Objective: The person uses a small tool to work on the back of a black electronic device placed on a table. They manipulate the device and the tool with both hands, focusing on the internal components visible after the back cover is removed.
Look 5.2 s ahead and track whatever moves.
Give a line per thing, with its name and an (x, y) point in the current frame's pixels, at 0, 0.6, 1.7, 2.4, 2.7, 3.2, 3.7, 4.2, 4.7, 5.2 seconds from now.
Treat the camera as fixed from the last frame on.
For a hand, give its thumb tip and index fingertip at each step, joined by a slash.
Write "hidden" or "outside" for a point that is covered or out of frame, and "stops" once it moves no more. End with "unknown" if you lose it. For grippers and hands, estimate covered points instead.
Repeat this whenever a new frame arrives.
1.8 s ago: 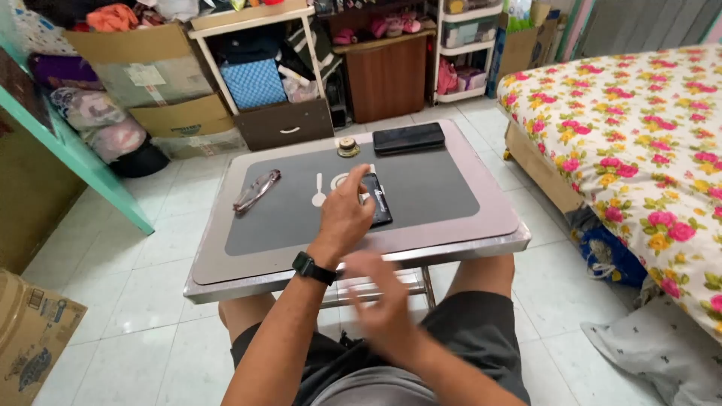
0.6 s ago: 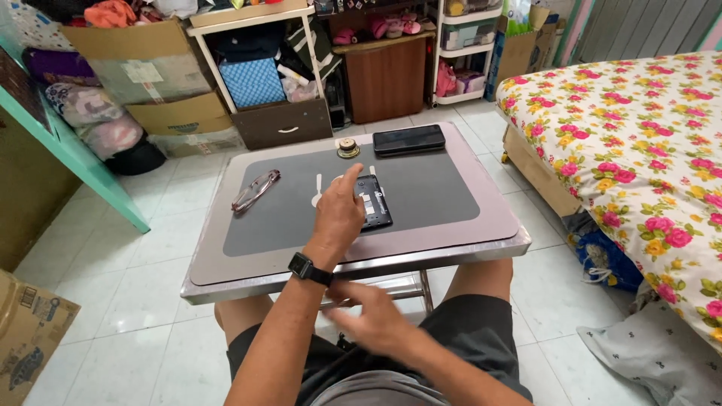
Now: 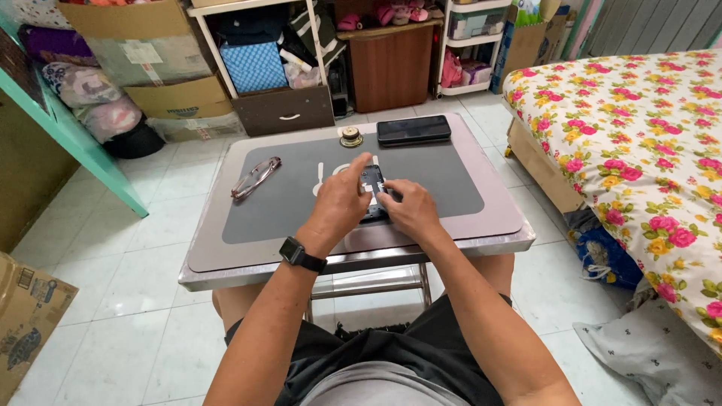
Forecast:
left hand: (365, 195)/(368, 154) (362, 193)/(372, 156) (334, 158)/(341, 135) (333, 157)/(342, 134) (339, 156)/(353, 135) (338, 154)/(348, 137) (335, 159)/(343, 137) (328, 159)/(327, 139) stops
right hand: (379, 194)/(383, 185) (379, 200)/(381, 197) (379, 202)/(380, 197) (378, 203)/(379, 198) (379, 203)/(378, 199) (379, 203)/(380, 199) (379, 174)/(380, 178) (372, 166)/(370, 172) stops

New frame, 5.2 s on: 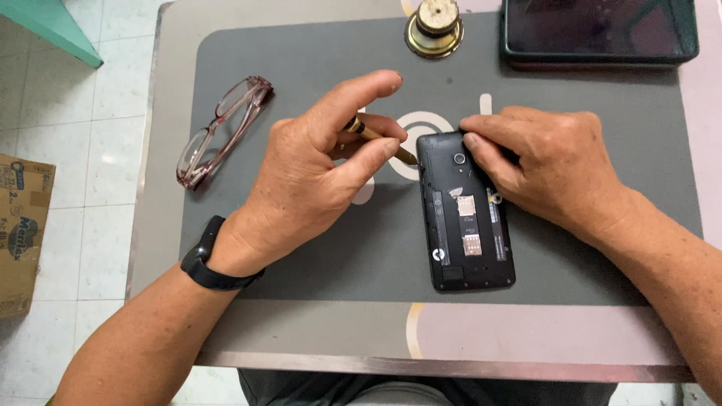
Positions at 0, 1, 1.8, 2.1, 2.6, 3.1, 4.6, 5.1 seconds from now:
small gold screwdriver: (380, 140) (393, 184) (399, 176) (408, 179) hidden hidden hidden hidden
left hand: (385, 142)/(396, 83) (404, 194)/(425, 141) (410, 179)/(436, 135) (410, 180)/(446, 136) (409, 180)/(452, 140) (424, 180)/(535, 123) (455, 130)/(453, 89) (473, 134)/(459, 107)
right hand: (475, 134)/(463, 125) (482, 130)/(465, 128) (480, 132)/(466, 127) (481, 129)/(466, 128) (479, 130)/(466, 126) (489, 140)/(474, 127) (489, 243)/(492, 203) (492, 248)/(494, 211)

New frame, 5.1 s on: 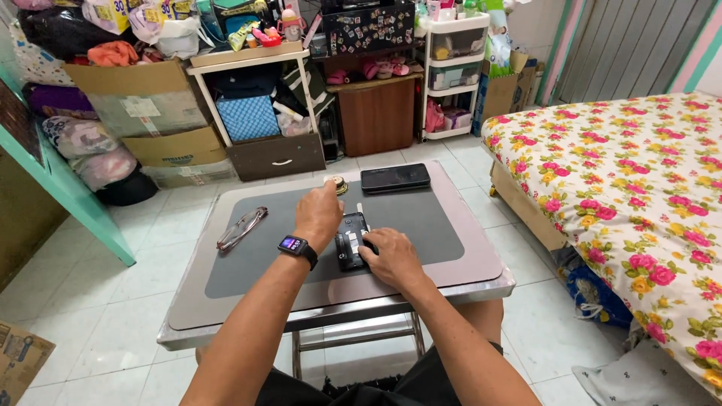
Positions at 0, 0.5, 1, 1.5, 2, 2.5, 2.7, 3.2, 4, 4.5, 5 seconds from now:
left hand: (340, 203)/(333, 196) (334, 207)/(336, 190) (339, 208)/(334, 182) (335, 206)/(337, 189) (341, 213)/(342, 191) (339, 205)/(343, 186) (342, 208)/(349, 186) (344, 205)/(337, 196) (334, 208)/(337, 189) stops

